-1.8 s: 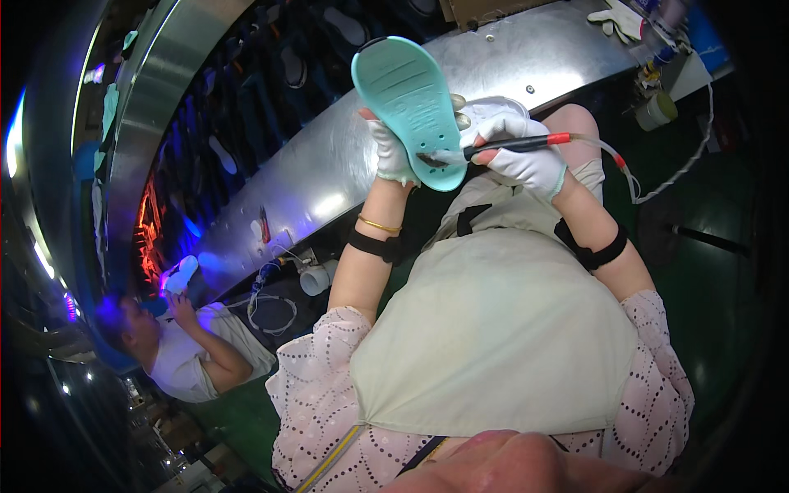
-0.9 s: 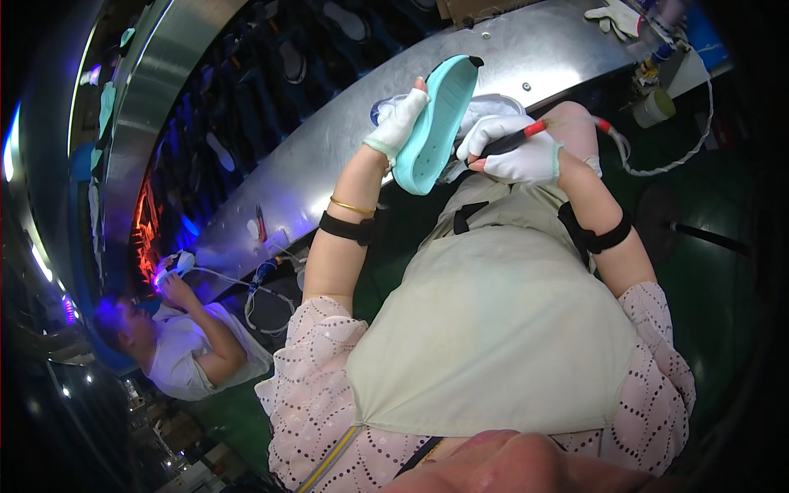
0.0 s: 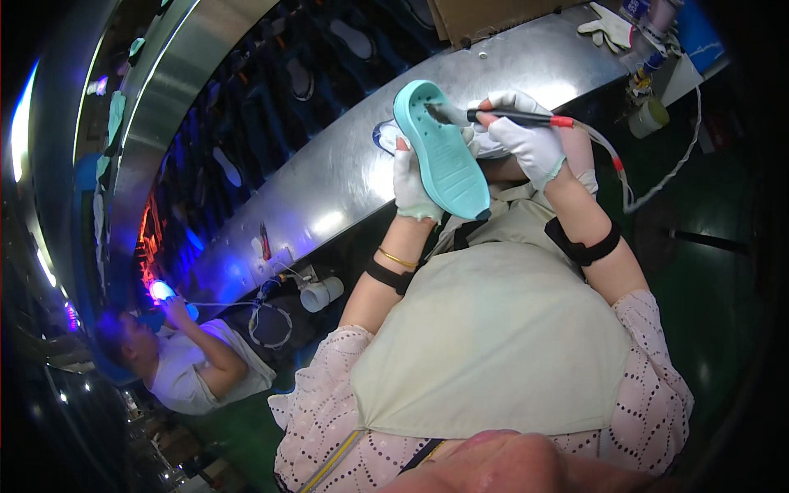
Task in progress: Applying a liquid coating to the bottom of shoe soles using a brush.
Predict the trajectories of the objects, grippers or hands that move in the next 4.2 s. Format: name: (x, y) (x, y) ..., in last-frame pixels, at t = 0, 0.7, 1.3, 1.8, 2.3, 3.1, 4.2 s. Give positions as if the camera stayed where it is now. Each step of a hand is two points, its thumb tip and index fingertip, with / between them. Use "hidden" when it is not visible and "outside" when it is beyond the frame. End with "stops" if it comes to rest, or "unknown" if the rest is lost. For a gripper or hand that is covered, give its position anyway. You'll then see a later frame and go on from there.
black glue brush with red tape and hose: (496, 117) (485, 166) (482, 176) (483, 173) (475, 177) (483, 187) (483, 173)
turquoise shoe sole: (441, 150) (428, 141) (409, 132) (417, 111) (417, 102) (403, 102) (454, 140)
left hand: (394, 138)/(447, 120) (386, 130)/(427, 106) (356, 123)/(408, 97) (374, 129)/(423, 96) (370, 114)/(426, 91) (362, 111)/(406, 89) (425, 112)/(436, 110)
right hand: (482, 120)/(481, 108) (466, 169)/(460, 152) (465, 179)/(462, 172) (462, 177)/(464, 169) (457, 186)/(460, 175) (465, 185)/(462, 179) (471, 192)/(461, 178)

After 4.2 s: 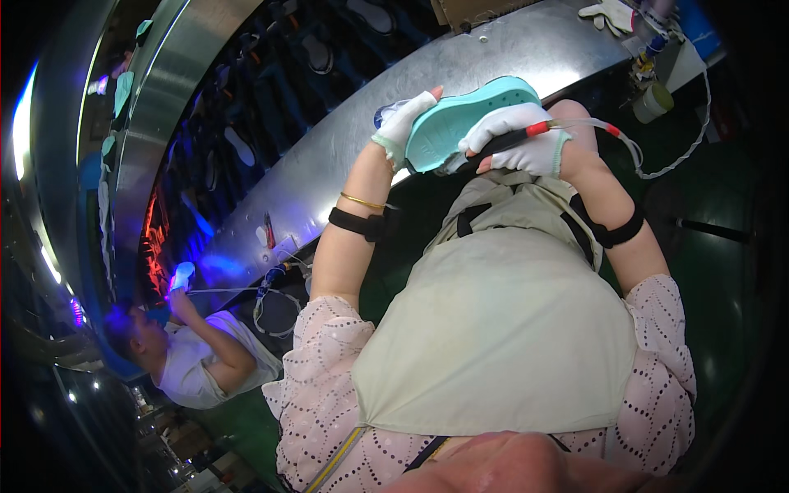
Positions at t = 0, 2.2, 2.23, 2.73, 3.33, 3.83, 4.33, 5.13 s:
black glue brush with red tape and hose: (493, 147) (514, 89) (516, 85) (520, 115) (483, 139) (494, 155) (477, 175) (475, 162)
turquoise shoe sole: (462, 118) (444, 117) (445, 117) (419, 103) (430, 110) (430, 116) (448, 122) (410, 105)
left hand: (433, 90)/(444, 90) (392, 108)/(459, 106) (394, 107)/(460, 108) (376, 108)/(426, 86) (386, 109)/(428, 94) (391, 106)/(440, 98) (406, 106)/(439, 105) (362, 113)/(417, 91)
right hand: (481, 166)/(471, 153) (503, 87)/(489, 81) (506, 82)/(490, 76) (517, 103)/(507, 105) (469, 145)/(466, 138) (485, 176)/(482, 158) (474, 191)/(467, 179) (463, 165)/(459, 162)

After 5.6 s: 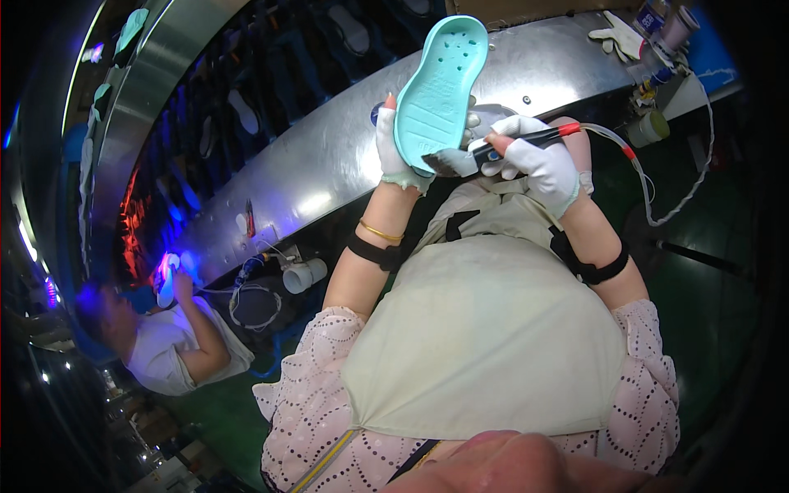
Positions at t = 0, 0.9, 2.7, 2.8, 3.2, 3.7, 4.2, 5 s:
black glue brush with red tape and hose: (503, 147) (483, 192) (506, 127) (503, 125) (517, 116) (513, 145) (522, 115) (532, 114)
turquoise shoe sole: (439, 96) (442, 102) (435, 98) (436, 98) (437, 107) (423, 107) (410, 108) (393, 91)
left hand: (383, 97)/(447, 80) (392, 97)/(454, 90) (381, 101)/(442, 85) (385, 101)/(444, 86) (402, 108)/(448, 97) (394, 117)/(436, 100) (375, 125)/(414, 97) (349, 115)/(396, 75)
right hand: (497, 133)/(489, 137) (474, 200)/(468, 189) (499, 118)/(493, 119) (497, 117)/(490, 117) (513, 105)/(505, 102) (505, 133)/(499, 131) (531, 107)/(513, 103) (553, 106)/(538, 100)

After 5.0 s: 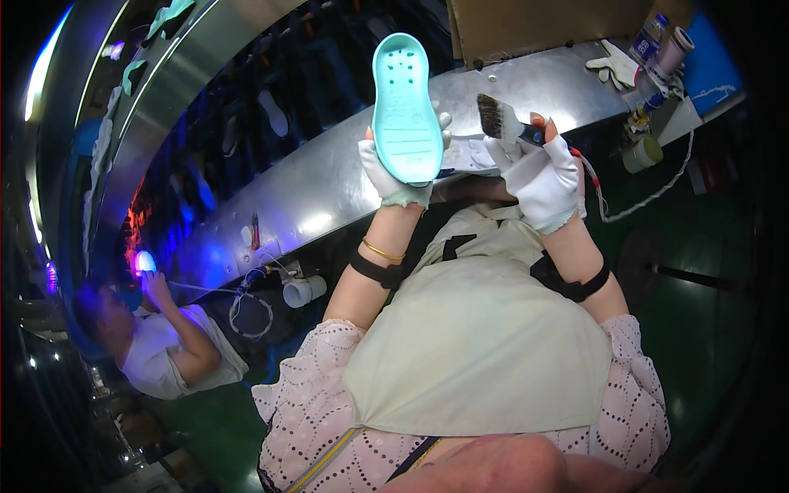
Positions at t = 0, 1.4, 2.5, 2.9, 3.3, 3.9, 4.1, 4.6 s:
black glue brush with red tape and hose: (533, 134) (520, 160) (522, 159) (490, 144) (480, 156) (483, 196) (480, 214) (476, 196)
turquoise shoe sole: (406, 111) outside hidden hidden hidden hidden hidden hidden
turquoise shoe sole: hidden outside (430, 215) (454, 197) (449, 199) (439, 209) (438, 204) (399, 161)
left hand: (366, 128)/(411, 95) outside (378, 141)/(446, 136) (389, 150)/(441, 135) (392, 156)/(432, 137) (388, 174)/(448, 168) (395, 188)/(449, 181) (348, 170)/(416, 135)
right hand: (551, 127)/(538, 121) (505, 166)/(511, 152) (518, 159)/(517, 148) (476, 148)/(478, 134) (459, 161)/(461, 148) (466, 203)/(465, 195) (473, 211)/(470, 202) (463, 202)/(461, 193)

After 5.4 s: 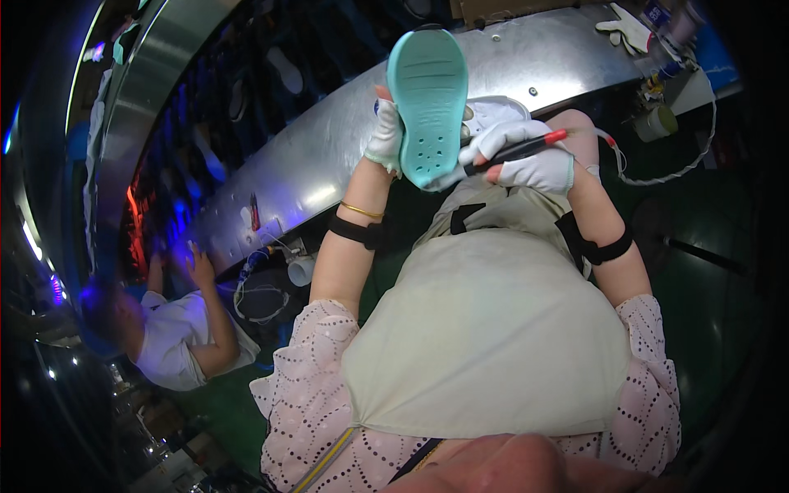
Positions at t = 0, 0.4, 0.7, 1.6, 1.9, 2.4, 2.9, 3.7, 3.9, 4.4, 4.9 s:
black glue brush with red tape and hose: (496, 158) (489, 159) (492, 153) (502, 123) (504, 98) (475, 147) (483, 147) (473, 162) (472, 157) (471, 154) (483, 146)
turquoise shoe sole: (430, 108) (432, 112) (435, 121) (409, 136) (449, 141) (432, 129) (410, 118) (408, 92) (414, 85) (445, 96) (448, 125)
left hand: (370, 88)/(455, 80) (394, 78)/(454, 87) (412, 76)/(450, 90) (365, 106)/(419, 94) (407, 119)/(461, 107) (386, 112)/(436, 94) (355, 106)/(403, 81) (365, 105)/(410, 71) (367, 99)/(416, 69) (392, 85)/(430, 84) (421, 88)/(434, 95)
right hand: (482, 178)/(479, 162) (473, 174)/(476, 169) (475, 166)/(479, 159) (499, 119)/(489, 113) (482, 97)/(484, 86) (461, 146)/(459, 135) (462, 156)/(460, 149) (454, 163)/(455, 154) (457, 164)/(457, 155) (457, 169)/(456, 154) (478, 170)/(470, 154)

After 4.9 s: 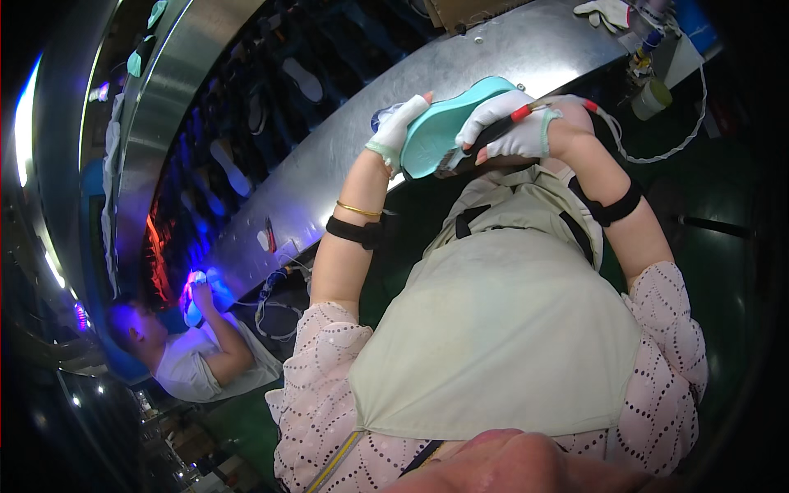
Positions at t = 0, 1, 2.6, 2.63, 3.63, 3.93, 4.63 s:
black glue brush with red tape and hose: (485, 137) (474, 83) (514, 101) (510, 102) (523, 100) (471, 115) (455, 162)
turquoise shoe sole: (451, 124) (426, 112) hidden hidden hidden hidden hidden
turquoise shoe sole: hidden hidden (156, 36) (149, 46) (418, 196) (435, 179) (437, 169)
left hand: (421, 92)/(434, 99) (380, 118)/(433, 96) (160, 35)/(146, 30) (160, 46)/(148, 39) (354, 131)/(403, 114) (364, 133)/(422, 110) (370, 135)/(418, 111)
right hand: (483, 160)/(474, 146) (461, 85)/(460, 83) (506, 115)/(505, 97) (504, 117)/(503, 98) (515, 104)/(510, 90) (460, 118)/(454, 102) (443, 165)/(431, 147)

